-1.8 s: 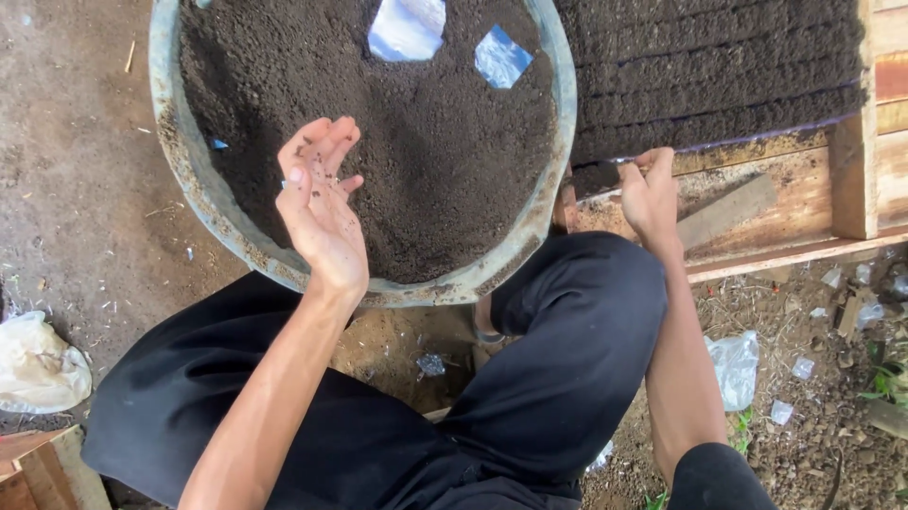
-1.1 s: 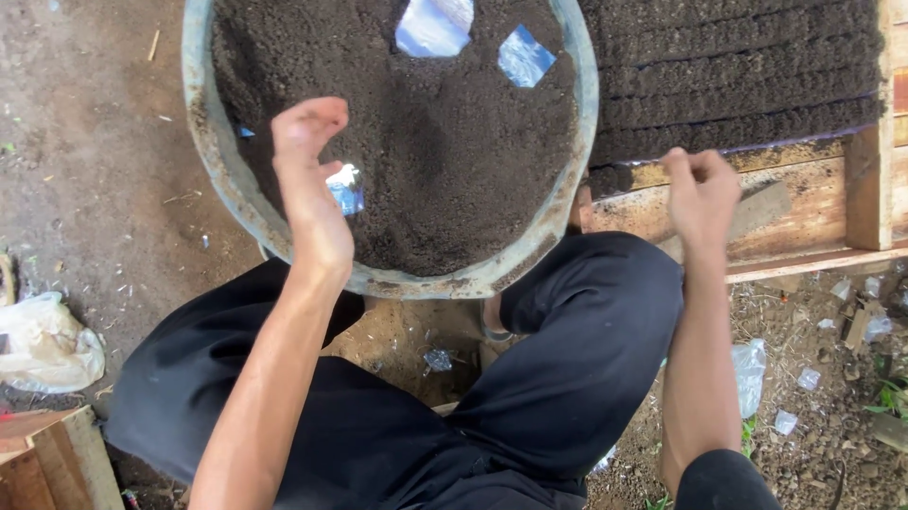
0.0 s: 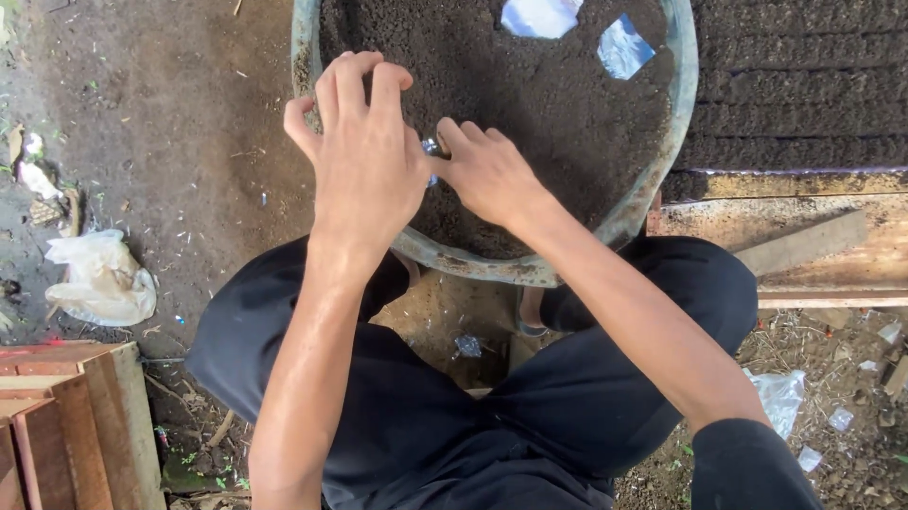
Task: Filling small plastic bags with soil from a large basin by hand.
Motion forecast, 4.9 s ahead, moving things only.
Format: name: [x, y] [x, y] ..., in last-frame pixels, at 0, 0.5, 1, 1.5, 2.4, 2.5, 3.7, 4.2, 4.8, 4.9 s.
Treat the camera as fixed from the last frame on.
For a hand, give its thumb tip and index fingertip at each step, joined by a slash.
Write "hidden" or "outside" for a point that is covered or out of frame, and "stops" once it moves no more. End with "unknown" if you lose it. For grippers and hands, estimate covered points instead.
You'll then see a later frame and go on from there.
small translucent purple plastic bag: [431, 147] [439, 139] [509, 133] [486, 137] [450, 161] [451, 155] [424, 137] [364, 115] [370, 115] [376, 112]
left hand: [384, 142]/[406, 89] [399, 139]/[408, 98] [487, 125]/[502, 137] [483, 144]/[488, 140] [480, 173]/[472, 109] [457, 194]/[459, 108] [467, 124]/[454, 118] [437, 105]/[411, 111] [438, 102]/[418, 106] [441, 102]/[421, 110]
right hand: [453, 160]/[429, 154] [478, 156]/[474, 148] [517, 159]/[505, 111] [526, 162]/[517, 105] [512, 207]/[460, 143] [510, 202]/[470, 129] [518, 130]/[493, 118] [449, 217]/[425, 194] [466, 250]/[472, 237] [467, 247]/[478, 238]

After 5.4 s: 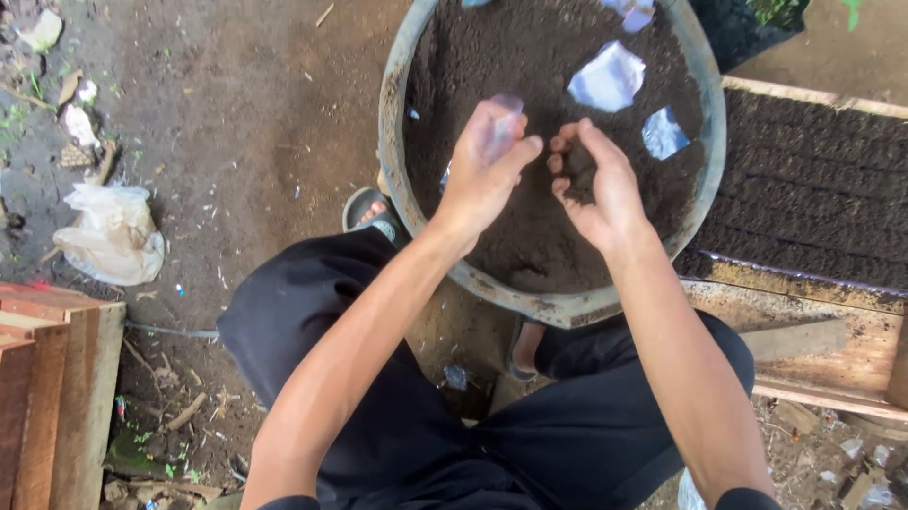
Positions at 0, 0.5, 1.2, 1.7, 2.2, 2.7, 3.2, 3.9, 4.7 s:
small translucent purple plastic bag: [501, 125] [547, 187] [563, 218] [566, 221] stops
left hand: [539, 141]/[524, 130] [568, 200]/[556, 198] [572, 237]/[561, 221] [570, 241]/[560, 226] [570, 241]/[559, 226] [575, 243]/[563, 228] [581, 247]/[572, 230] [578, 249]/[570, 228] [581, 254]/[568, 222]
right hand: [581, 122]/[564, 138] [708, 95]/[666, 170] [712, 122]/[668, 183] [682, 130]/[647, 196] [683, 134]/[634, 195] [667, 127]/[639, 189] [666, 128]/[638, 193] [663, 129]/[641, 186] [663, 135]/[641, 205]

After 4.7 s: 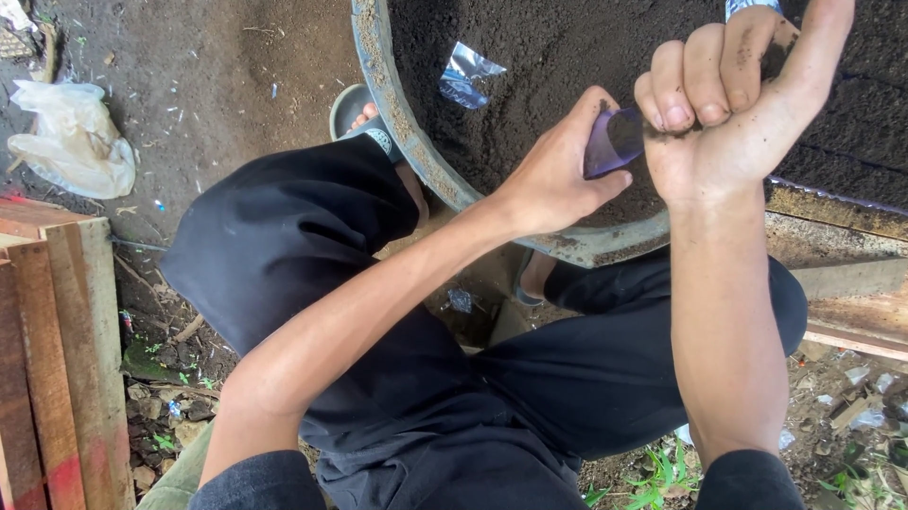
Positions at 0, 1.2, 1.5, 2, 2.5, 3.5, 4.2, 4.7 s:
small translucent purple plastic bag: [614, 140] [613, 133] [611, 129] [613, 132] [601, 130] [527, 40] [523, 27] [553, 68]
left hand: [625, 179]/[615, 135] [636, 176]/[616, 121] [635, 172]/[613, 119] [633, 177]/[612, 129] [644, 165]/[606, 117] outside outside outside/[554, 29]
right hand: outside/[740, 115] outside/[743, 99] [825, 2]/[743, 99] [824, 30]/[722, 106] [862, 76]/[730, 117] [491, 178]/[589, 220] [544, 101]/[547, 145] outside/[762, 66]

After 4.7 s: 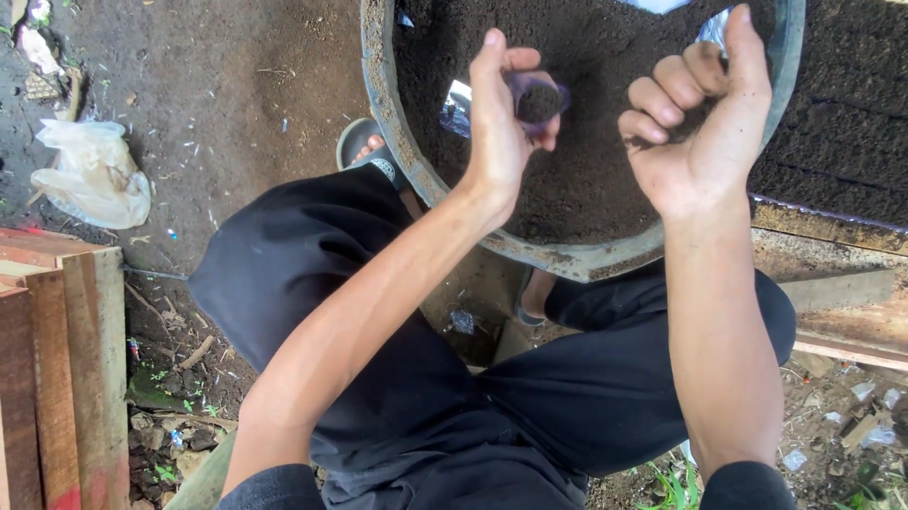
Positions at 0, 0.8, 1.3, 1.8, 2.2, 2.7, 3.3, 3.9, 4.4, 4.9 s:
small translucent purple plastic bag: [538, 102] [577, 152] [571, 155] [569, 156] [564, 158] [562, 162] [556, 139] [584, 114] [785, 116] [795, 223]
left hand: [486, 47]/[538, 69] [540, 101]/[571, 125] [539, 100]/[576, 123] [541, 99]/[579, 122] [530, 94]/[579, 122] [535, 94]/[586, 144] [510, 86]/[579, 98] [504, 89]/[559, 82] [555, 100]/[560, 71] [577, 101]/[559, 60]
right hand: [740, 17]/[718, 97] [745, 25]/[697, 95] [720, 31]/[676, 105] [723, 37]/[681, 119] [770, 72]/[692, 119] [730, 89]/[651, 133] [609, 95]/[594, 117] [554, 132]/[560, 104] [721, 123]/[740, 112] [771, 224]/[782, 219]

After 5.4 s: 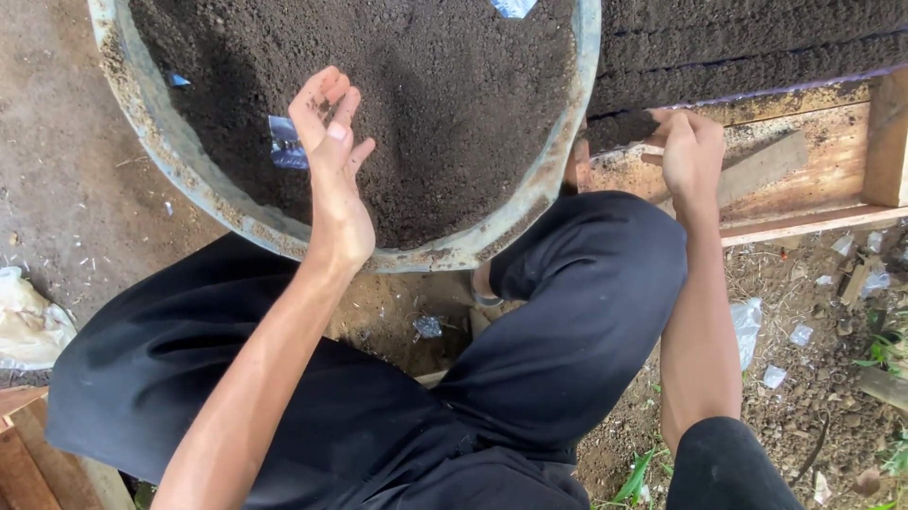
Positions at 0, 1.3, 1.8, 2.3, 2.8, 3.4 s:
small translucent purple plastic bag: [638, 127] [537, 191] hidden hidden hidden hidden
small translucent purple plastic bag: [288, 142] [293, 159] [315, 118] [317, 110] [298, 122] [314, 136]
left hand: [346, 128]/[334, 77] [137, 147]/[114, 72] [275, 119]/[303, 116] [289, 115]/[280, 113] [284, 120]/[291, 123] [292, 127]/[303, 131]
right hand: [675, 122]/[645, 113] [292, 147]/[308, 145] [332, 128]/[338, 115] [367, 71]/[385, 45] [324, 170]/[314, 111] [339, 161]/[301, 91]

